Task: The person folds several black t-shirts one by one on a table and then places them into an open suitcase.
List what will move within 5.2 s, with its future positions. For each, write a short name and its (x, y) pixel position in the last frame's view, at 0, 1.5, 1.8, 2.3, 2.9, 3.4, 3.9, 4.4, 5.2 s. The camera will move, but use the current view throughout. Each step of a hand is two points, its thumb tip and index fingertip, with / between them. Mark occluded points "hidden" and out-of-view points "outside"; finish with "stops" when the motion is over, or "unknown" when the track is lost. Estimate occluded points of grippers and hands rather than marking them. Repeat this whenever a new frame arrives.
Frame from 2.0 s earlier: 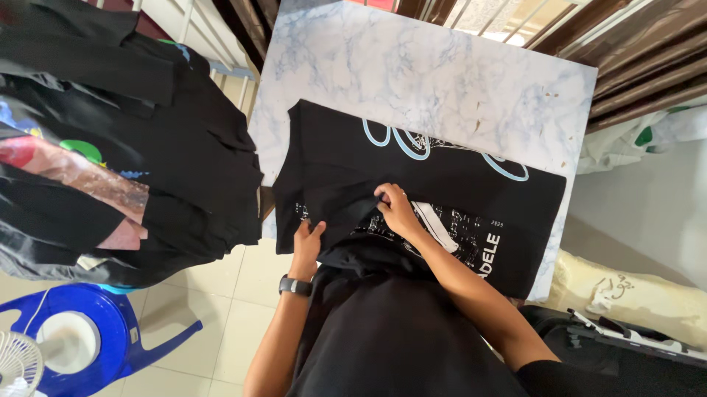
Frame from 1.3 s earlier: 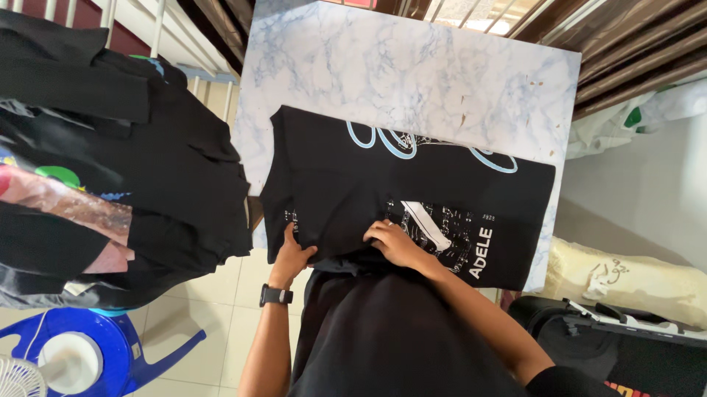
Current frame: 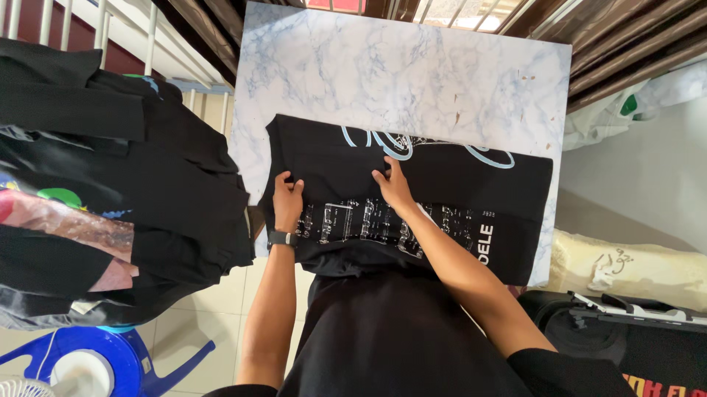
black Adele t-shirt with light blue lettering: (407, 202) (401, 197) (405, 197) (404, 197) (402, 197) (406, 194) (410, 179) (403, 161) (401, 167)
left hand: (300, 183)/(288, 174) (327, 164)/(320, 144) (330, 163)/(325, 144) (334, 161)/(328, 142) (380, 168)/(378, 147) (308, 126)/(308, 104) (308, 87)/(305, 83) (334, 115)/(322, 92) (303, 218)/(284, 218)
right hand: (375, 174)/(388, 159) (342, 182)/(348, 163) (340, 174)/(342, 150) (426, 157)/(439, 140) (455, 163)/(463, 144) (521, 161)/(526, 154) (541, 131)/(547, 129) (491, 145)/(503, 128) (514, 222)/(532, 224)

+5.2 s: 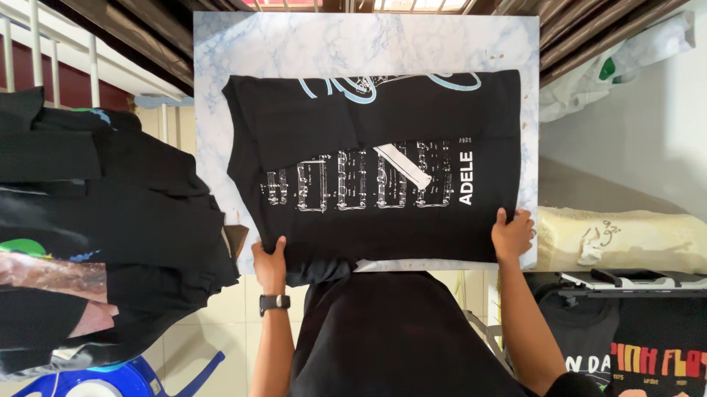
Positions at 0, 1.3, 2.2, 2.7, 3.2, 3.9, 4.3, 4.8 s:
black Adele t-shirt with light blue lettering: (378, 171) (377, 135) (379, 130) (379, 151) (381, 176) stops
left hand: (284, 238)/(265, 239) (262, 130)/(272, 130) (257, 176)/(244, 181) (242, 196)/(234, 194) (274, 191)/(266, 191) (268, 161)/(273, 169) (296, 177)/(289, 175) (263, 156)/(269, 159)
right hand: (500, 212)/(519, 212) (528, 120)/(523, 123) (510, 155)/(527, 158) (521, 185)/(529, 180) (488, 191)/(482, 191) (430, 176)/(420, 175) (400, 166)/(396, 158) (334, 201)/(342, 195)

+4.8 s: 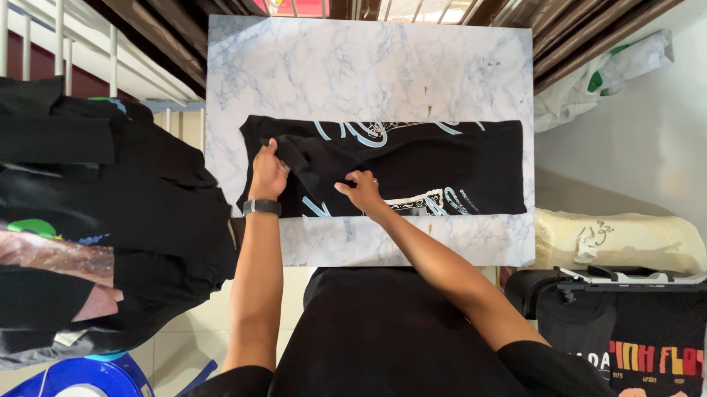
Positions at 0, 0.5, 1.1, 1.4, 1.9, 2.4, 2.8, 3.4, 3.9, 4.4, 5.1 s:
left hand: (273, 139)/(279, 142) (272, 142)/(283, 141) (280, 166)/(262, 154) (283, 192)/(262, 173) (279, 193)/(259, 181) (301, 173)/(295, 163) (363, 169)/(359, 149) (380, 164)/(376, 143) (378, 161)/(375, 140) (373, 160)/(370, 139) (373, 159)/(369, 138)
right hand: (340, 187)/(348, 182) (332, 161)/(346, 149) (346, 175)/(355, 146) (356, 196)/(369, 161) (359, 202)/(376, 170) (368, 171)/(371, 155) (372, 163)/(376, 141) (429, 148)/(436, 128) (503, 134)/(512, 117) (506, 131)/(514, 133) (519, 159)/(525, 166)

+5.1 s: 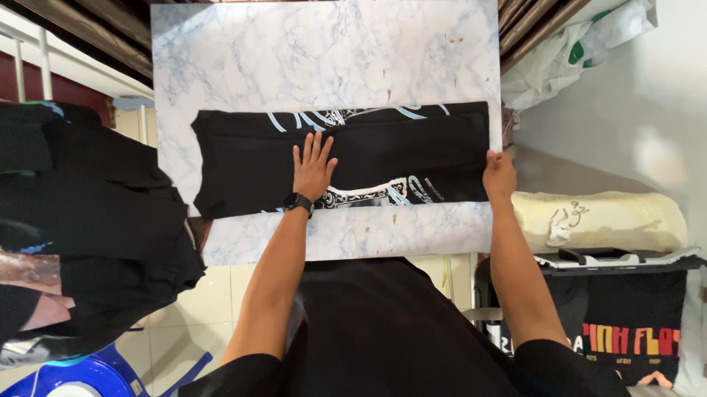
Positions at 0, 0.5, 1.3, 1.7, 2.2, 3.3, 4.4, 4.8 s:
left hand: (335, 160)/(330, 138) (333, 163)/(328, 140) (334, 163)/(331, 141) (334, 161)/(330, 139) (333, 162)/(329, 139) (331, 161)/(323, 138) (280, 169)/(271, 148) (259, 175)/(249, 154)
right hand: (487, 150)/(494, 156) (489, 172)/(497, 171) (412, 177)/(425, 158) (462, 171)/(483, 161) (384, 164)/(389, 144) (450, 121)/(468, 105) (305, 183)/(310, 159) (367, 175)/(375, 155)

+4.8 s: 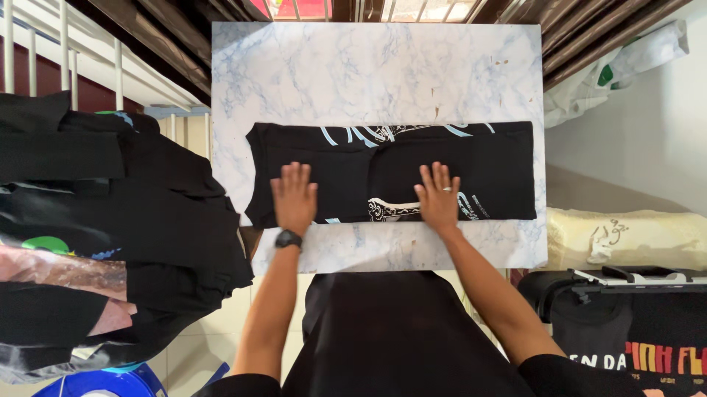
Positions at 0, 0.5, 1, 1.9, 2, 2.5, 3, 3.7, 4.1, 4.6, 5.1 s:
black Adele t-shirt with light blue lettering: (394, 173) (394, 173) (394, 173) (394, 173) (394, 173) (391, 167) (398, 171) (381, 173) (374, 172) stops
left hand: (314, 186)/(305, 165) (364, 175)/(357, 153) (338, 159)/(330, 139) (386, 149)/(377, 131) (385, 149)/(377, 131) (385, 153)/(376, 133) (366, 169)/(359, 149) (351, 173)/(344, 157) stops
right hand: (418, 187)/(425, 167) (398, 171)/(407, 150) (489, 154)/(502, 137) (493, 129)/(499, 111) (508, 127)/(516, 109) (520, 153)/(538, 146) (523, 170)/(529, 168) (496, 177)/(503, 172) (470, 187)/(477, 180) (459, 192)/(470, 181) (444, 227)/(451, 211)

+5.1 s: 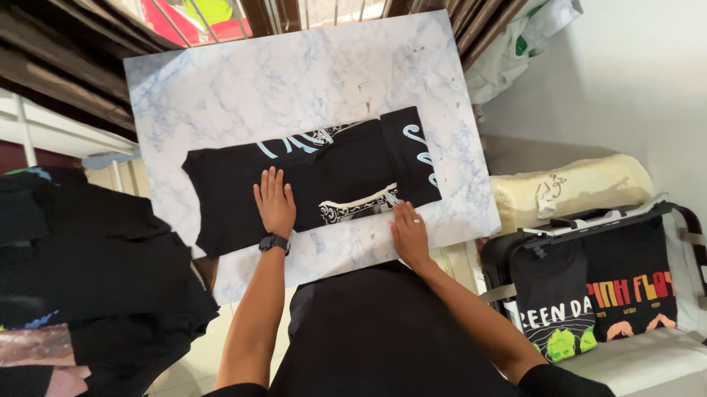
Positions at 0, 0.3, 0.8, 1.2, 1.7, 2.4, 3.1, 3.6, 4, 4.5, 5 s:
left hand: (288, 184)/(281, 170) (367, 181)/(369, 168) (431, 188)/(439, 168) (429, 145)/(430, 124) (389, 102)/(380, 87) (385, 106)/(381, 96) (412, 182)/(401, 158) (414, 186)/(404, 159) (402, 194)/(391, 167) (392, 195)/(385, 171) (258, 195)/(244, 185)
right hand: (393, 222)/(397, 206) (413, 207)/(425, 188) (410, 208)/(424, 188) (409, 205)/(424, 183) (411, 202)/(423, 181) (425, 199)/(421, 188) (404, 159)/(402, 137) (397, 124)/(400, 104) (421, 172)/(429, 154) (421, 165)/(434, 145) (424, 153)/(429, 155)

